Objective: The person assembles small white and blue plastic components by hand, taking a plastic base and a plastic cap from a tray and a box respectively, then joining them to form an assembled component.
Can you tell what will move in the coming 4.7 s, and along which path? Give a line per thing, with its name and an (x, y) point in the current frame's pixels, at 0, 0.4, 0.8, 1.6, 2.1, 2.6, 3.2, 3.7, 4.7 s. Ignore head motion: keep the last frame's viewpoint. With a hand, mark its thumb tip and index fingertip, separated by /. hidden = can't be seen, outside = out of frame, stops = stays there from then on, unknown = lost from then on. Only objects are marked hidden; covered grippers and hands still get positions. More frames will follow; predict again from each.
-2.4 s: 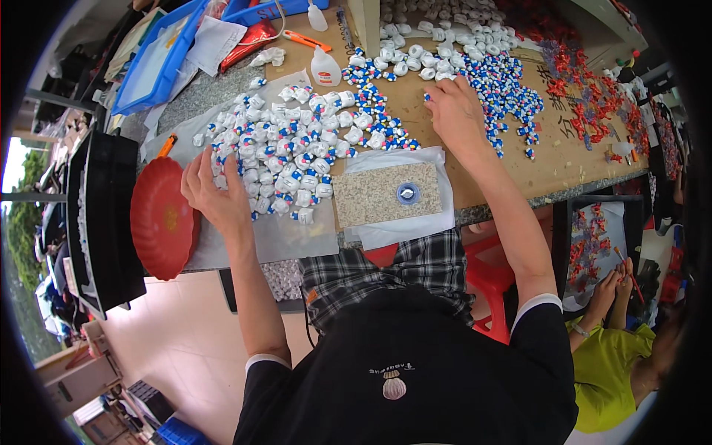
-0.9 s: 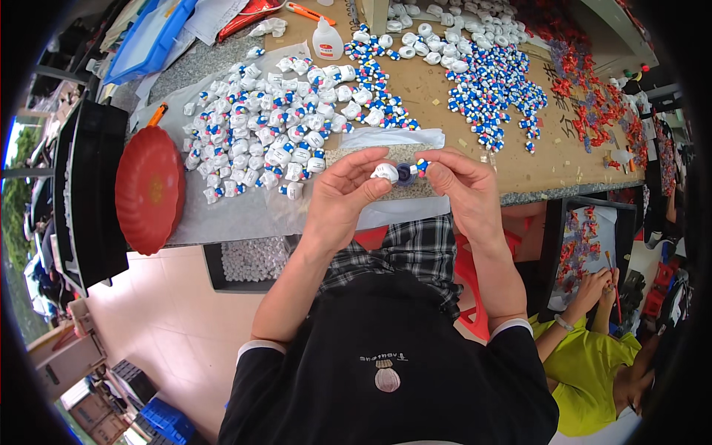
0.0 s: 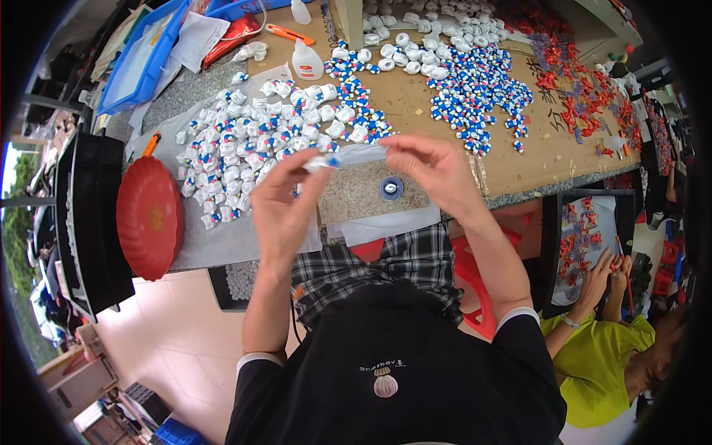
white plastic base: hidden hidden hidden (353, 190) (359, 199) (380, 196) (381, 201) (379, 209) hidden
blue and white plastic cap: hidden (434, 113) (436, 132) (395, 185) (401, 185) (393, 193) (394, 198) (392, 210) hidden
left hand: (319, 173)/(313, 154) (263, 116)/(251, 105) (389, 67)/(387, 52) (339, 191)/(351, 171) (349, 198)/(353, 174) (380, 210)/(376, 183) (383, 211)/(381, 187) (376, 213)/(377, 193) (375, 72)/(374, 62)
right hand: (395, 160)/(387, 149) (436, 119)/(435, 109) (443, 135)/(433, 130) (399, 186)/(399, 178) (405, 177)/(402, 176) (399, 187)/(393, 184) (397, 202)/(397, 195) (391, 213)/(390, 205) (440, 101)/(448, 85)

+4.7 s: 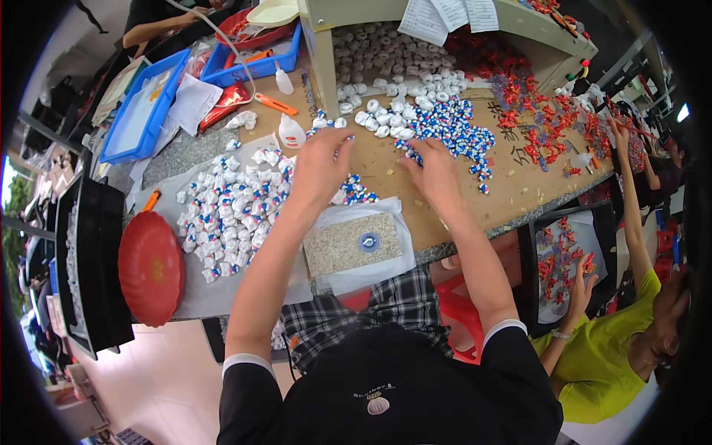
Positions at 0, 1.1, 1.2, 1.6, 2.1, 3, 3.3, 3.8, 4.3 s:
white plastic base: hidden hidden hidden (363, 190) (367, 259) (340, 292) (325, 288) (325, 279) (347, 266)
blue and white plastic cap: hidden hidden (407, 167) (402, 181) (370, 235) (373, 240) (382, 232) (371, 245) (363, 260)
left hand: (349, 142)/(347, 132) (388, 158)/(390, 137) (388, 154)/(389, 137) (362, 178)/(369, 173) (356, 248)/(369, 239) (338, 290)/(347, 281) (320, 292)/(329, 275) (321, 283)/(323, 263) (348, 275)/(343, 253)
right hand: (408, 160)/(414, 144) (399, 180)/(399, 166) (405, 175)/(402, 161) (404, 187)/(399, 166) (369, 245)/(367, 229) (383, 245)/(378, 234) (389, 237)/(384, 227) (379, 247)/(372, 241) (371, 260)/(363, 249)

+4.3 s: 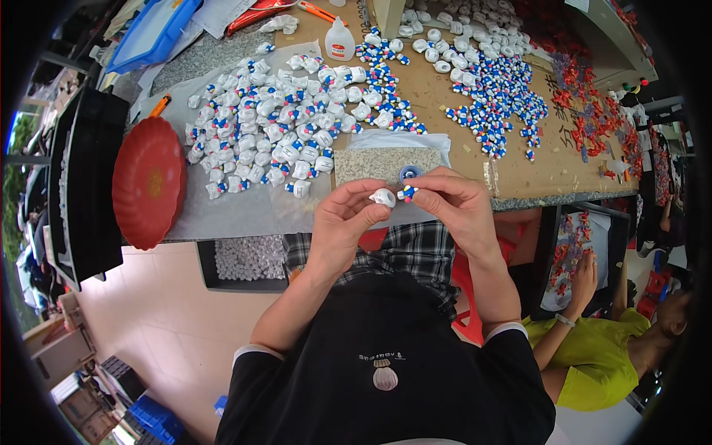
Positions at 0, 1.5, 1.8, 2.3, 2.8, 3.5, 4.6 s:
white plastic base: hidden hidden hidden (422, 182) (383, 190) (390, 188) hidden
blue and white plastic cap: hidden (456, 130) (468, 154) (444, 180) (415, 175) (414, 182) hidden
left hand: (384, 208)/(381, 182) (422, 78)/(422, 65) (440, 75)/(440, 64) (427, 182)/(431, 181) (383, 196)/(391, 173) (392, 199)/(389, 175) (217, 103)/(201, 96)
right hand: (416, 196)/(409, 182) (457, 139)/(456, 124) (466, 161)/(466, 146) (432, 189)/(443, 169) (426, 181)/(416, 164) (421, 185)/(416, 173) (467, 132)/(468, 123)

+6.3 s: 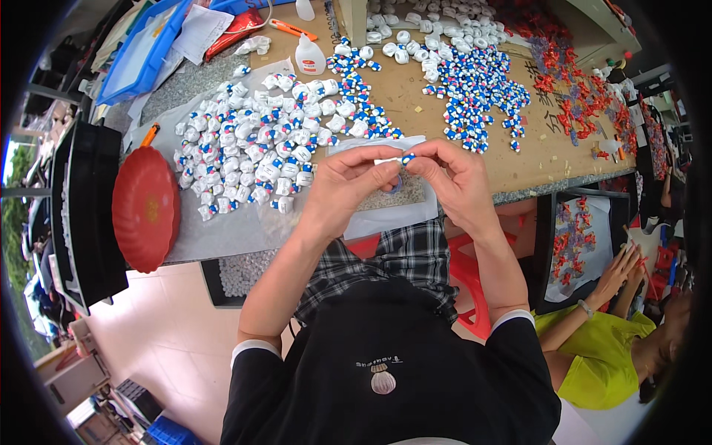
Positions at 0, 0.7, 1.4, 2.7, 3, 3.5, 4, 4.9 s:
white plastic base: (387, 162) (355, 180) (376, 191) hidden hidden hidden hidden hidden
blue and white plastic cap: (407, 159) (388, 182) (388, 188) hidden hidden hidden hidden hidden
white plastic base: hidden hidden hidden (429, 72) (399, 85) (350, 182) (381, 186) hidden
blue and white plastic cap: hidden hidden hidden hidden (439, 148) (391, 183) (395, 181) hidden
left hand: (385, 162)/(392, 151) (348, 183)/(354, 166) (381, 200)/(376, 181) (435, 80)/(426, 64) (410, 91)/(405, 82) (345, 188)/(348, 163) (387, 197)/(380, 177) (206, 126)/(192, 118)
right hand: (412, 163)/(409, 155) (396, 188)/(394, 183) (391, 191)/(384, 181) (451, 150)/(443, 139) (441, 163)/(439, 148) (397, 190)/(394, 183) (394, 188)/(388, 175) (449, 103)/(448, 96)

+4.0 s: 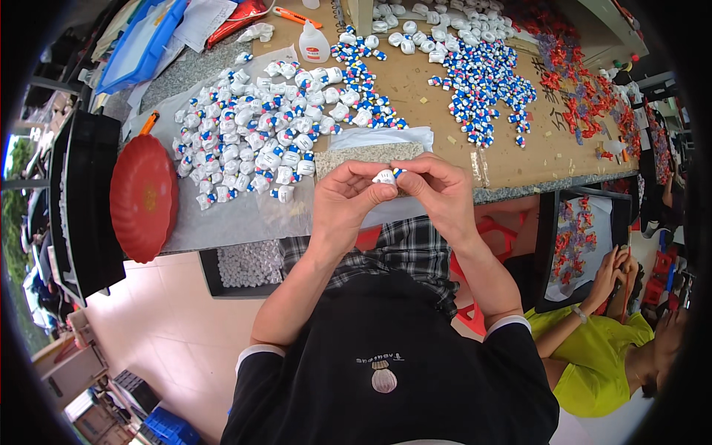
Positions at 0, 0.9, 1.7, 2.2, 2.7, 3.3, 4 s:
white plastic base: hidden hidden (409, 52) (342, 154) (371, 169) (387, 177) hidden
blue and white plastic cap: hidden hidden (450, 134) (399, 173) (402, 162) (401, 177) hidden
left hand: (390, 189)/(383, 168) (205, 113)/(191, 105) (417, 63)/(412, 53) (332, 153)/(342, 135) (366, 177)/(367, 155) (388, 185)/(387, 167) (211, 107)/(198, 99)
right hand: (397, 180)/(391, 166) (455, 95)/(454, 88) (453, 135)/(449, 124) (409, 177)/(403, 165) (406, 170)/(400, 157) (399, 184)/(394, 170) (464, 104)/(463, 98)

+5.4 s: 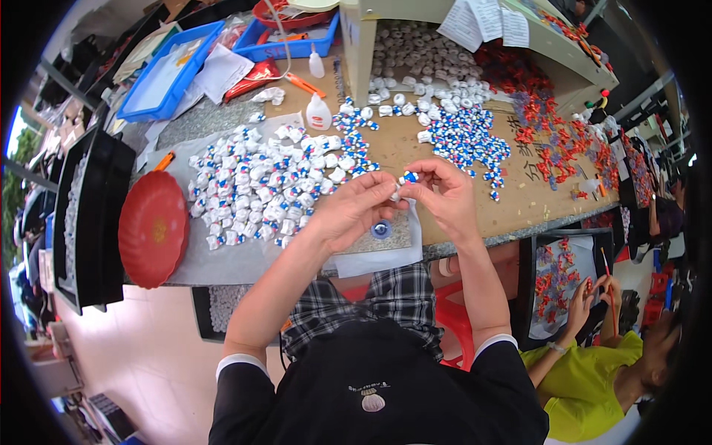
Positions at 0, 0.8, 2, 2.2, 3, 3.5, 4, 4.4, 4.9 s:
white plastic base: (395, 195) (336, 228) (303, 205) hidden hidden hidden hidden hidden hidden
blue and white plastic cap: (408, 178) (386, 228) (317, 203) hidden hidden hidden hidden hidden hidden
white plastic base: (425, 137) (425, 137) (425, 137) (425, 137) (420, 134) (388, 224) (342, 228) (361, 231) (367, 236)
blue and white plastic cap: hidden hidden hidden hidden (429, 173) (402, 213) (383, 230) (386, 228) (383, 237)
left hand: (392, 180)/(400, 179) (330, 231)/(337, 212) (307, 213)/(299, 197) (210, 177)/(198, 171) (422, 143)/(423, 133) (389, 216)/(395, 214) (338, 228)/(345, 211) (362, 239)/(362, 217) (374, 244)/(373, 225)
right hand: (404, 189)/(408, 171) (392, 231)/(388, 226) (365, 226)/(362, 207) (411, 198)/(411, 186) (431, 182)/(430, 172) (405, 221)/(401, 200) (388, 233)/(383, 226) (392, 228)/(386, 218) (383, 242)/(378, 227)

